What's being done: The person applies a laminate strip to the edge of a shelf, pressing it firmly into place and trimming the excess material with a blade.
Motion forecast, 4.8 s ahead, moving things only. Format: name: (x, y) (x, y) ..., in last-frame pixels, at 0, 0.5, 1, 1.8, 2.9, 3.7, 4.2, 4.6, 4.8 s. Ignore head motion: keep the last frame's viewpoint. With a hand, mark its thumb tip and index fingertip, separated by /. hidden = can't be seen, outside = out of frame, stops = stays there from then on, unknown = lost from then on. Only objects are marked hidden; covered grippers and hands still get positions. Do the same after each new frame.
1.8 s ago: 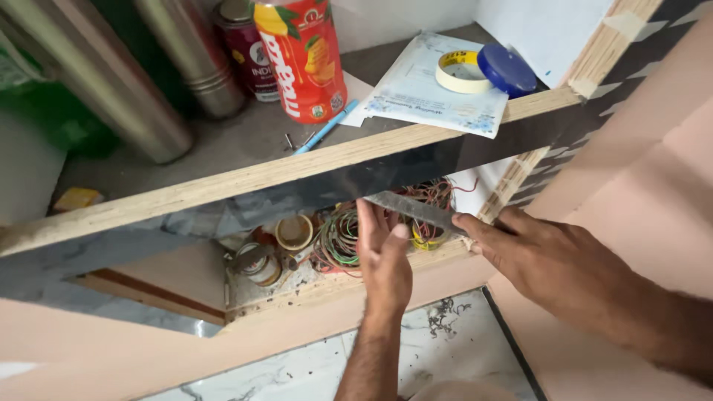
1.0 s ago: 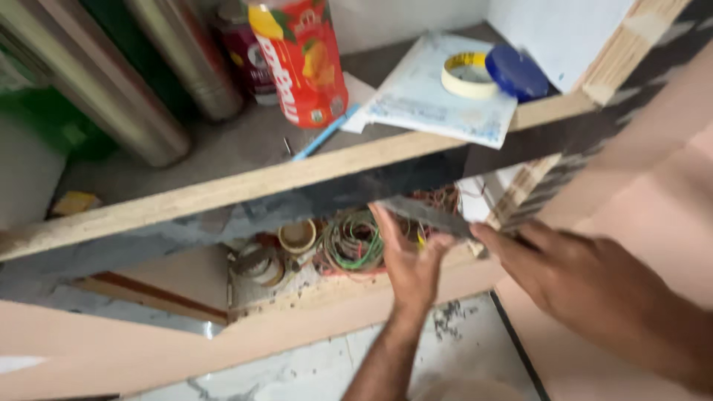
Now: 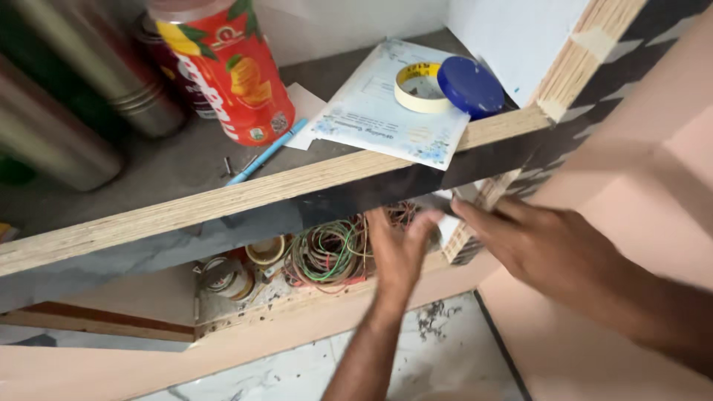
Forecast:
flat metal file: (439, 204) (475, 203) (521, 159) (546, 174) (543, 324) (519, 330) (525, 337) (524, 343) (533, 340)
left hand: (445, 209)/(395, 170) (499, 213)/(425, 169) (512, 172)/(477, 173) (551, 187)/(497, 152) (545, 165)/(538, 171) (543, 182)/(538, 178) (534, 210)/(521, 239) (524, 257)/(510, 272) (507, 238)/(506, 237)
right hand: (499, 242)/(460, 198) (550, 241)/(510, 192) (571, 189)/(526, 149) (619, 223)/(578, 178) (573, 356)/(563, 333) (557, 366)/(547, 343) (569, 376)/(552, 351) (568, 380)/(554, 361) (571, 377)/(556, 350)

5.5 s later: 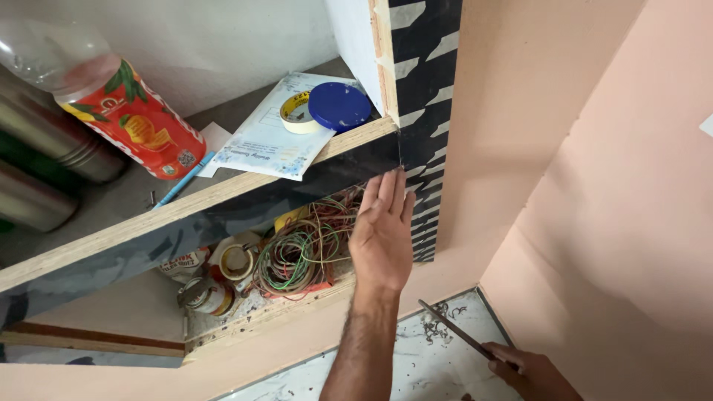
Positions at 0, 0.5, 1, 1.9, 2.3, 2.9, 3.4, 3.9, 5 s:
flat metal file: (460, 333) (452, 336) (439, 328) (301, 241) (303, 216) (307, 211) stops
left hand: (379, 204)/(377, 178) (398, 169)/(385, 172) (367, 254)/(363, 244) (250, 328)/(283, 291) (230, 321)/(269, 282) (240, 252)/(172, 241) (65, 326)/(38, 331) outside outside
right hand: (489, 364)/(489, 349) (480, 364)/(478, 347) (452, 358)/(453, 331) (249, 280)/(246, 262) (257, 255)/(249, 238) (313, 346)/(311, 333) (342, 352)/(342, 348) (333, 357)/(334, 355) (335, 357)/(339, 354)

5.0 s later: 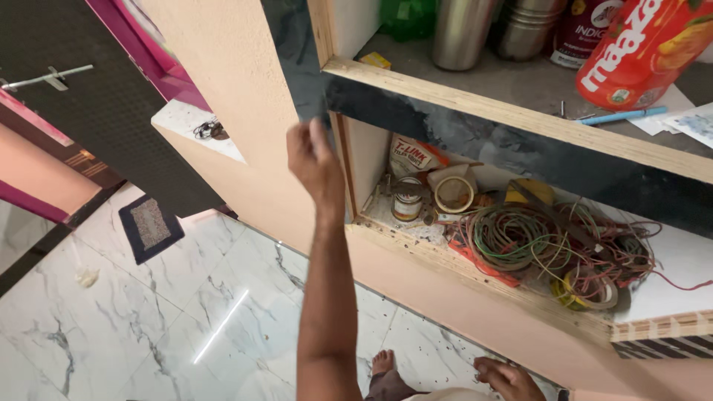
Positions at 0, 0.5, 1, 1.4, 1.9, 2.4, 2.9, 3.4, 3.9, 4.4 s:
left hand: (320, 125)/(322, 127) (286, 144)/(315, 118) (459, 182)/(495, 163) outside outside outside outside outside (606, 313)/(596, 339) (451, 308)/(454, 334)
right hand: (479, 363)/(472, 360) (481, 370)/(473, 359) (498, 381)/(488, 373) outside outside outside outside outside outside outside

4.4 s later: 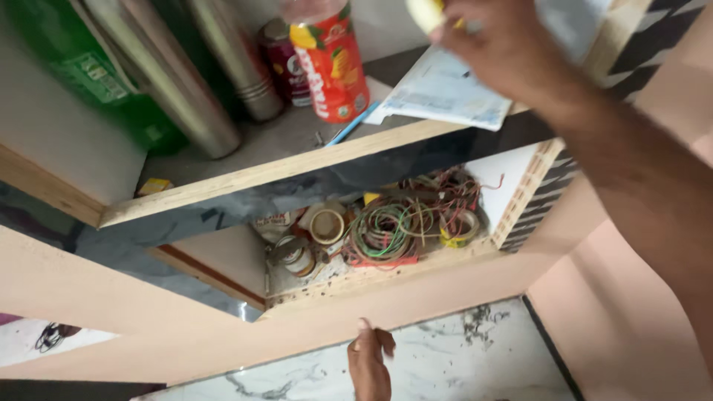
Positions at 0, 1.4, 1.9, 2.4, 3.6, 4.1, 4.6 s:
masking tape roll with yellow core: (435, 13) (484, 294) (476, 300) (456, 290) (463, 290) (466, 276) (466, 235)
left hand: (368, 321)/(385, 339) (415, 287)/(426, 296) (432, 293)/(441, 298) (481, 301)/(474, 293) (491, 300)/(477, 288) (492, 274)/(485, 265) (478, 219)/(473, 211)
right hand: (437, 42)/(443, 38) (509, 275)/(488, 276) (499, 275)/(488, 289) (489, 293)/(475, 292) (492, 284)/(488, 264) (518, 280)/(515, 268) (591, 248)/(594, 236)

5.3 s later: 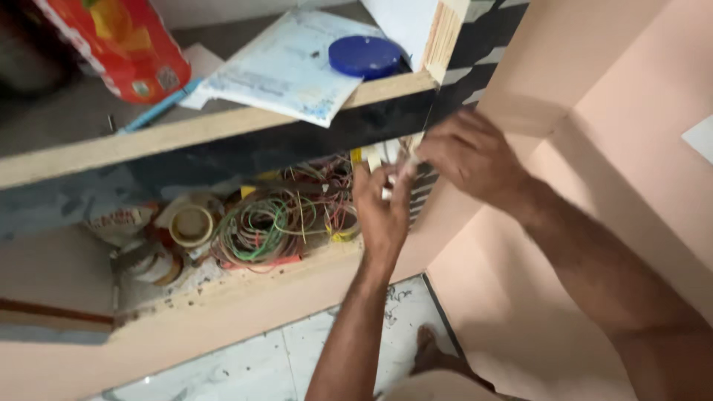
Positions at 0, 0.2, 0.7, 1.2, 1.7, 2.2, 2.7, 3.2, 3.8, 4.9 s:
masking tape roll with yellow core: (368, 165) (369, 158) hidden hidden hidden (380, 208) (370, 231) (384, 217) (324, 193) hidden
left hand: (410, 167)/(403, 165) (406, 147)/(399, 143) (395, 145)/(392, 136) (383, 136)/(366, 123) (388, 129)/(371, 115) (380, 228)/(366, 193) (383, 229)/(376, 215) (374, 199)/(380, 195) (372, 201)/(332, 162) (349, 133)/(332, 121)
right hand: (416, 153)/(419, 145) (415, 133)/(414, 127) (408, 138)/(427, 119) (405, 135)/(424, 120) (407, 142)/(431, 124) (390, 214)/(383, 189) (402, 224)/(401, 205) (403, 220)/(403, 208) (384, 179)/(375, 160) (363, 140)/(386, 116)

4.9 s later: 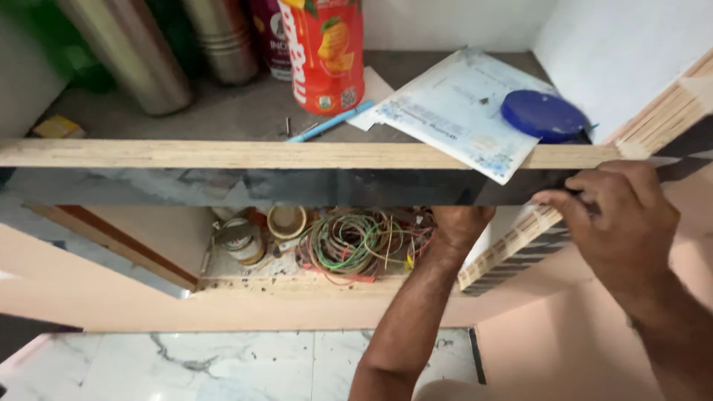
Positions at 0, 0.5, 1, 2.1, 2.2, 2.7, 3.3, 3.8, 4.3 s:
masking tape roll with yellow core: hidden hidden (492, 263) (430, 284) (430, 266) hidden hidden hidden (440, 260)
left hand: (493, 178)/(482, 163) (507, 191)/(491, 175) (500, 291)/(497, 237) (428, 259)/(432, 253) (440, 263)/(428, 238) (486, 226)/(476, 225) (468, 191)/(460, 178) (474, 184)/(454, 171) (435, 284)/(429, 228)
right hand: (528, 196)/(569, 180) (542, 204)/(577, 195) (506, 277)/(504, 245) (539, 319)/(545, 309) (541, 287)/(541, 272) (512, 238)/(511, 224) (503, 221)/(547, 176) (491, 214)/(533, 146) (466, 273)/(472, 246)

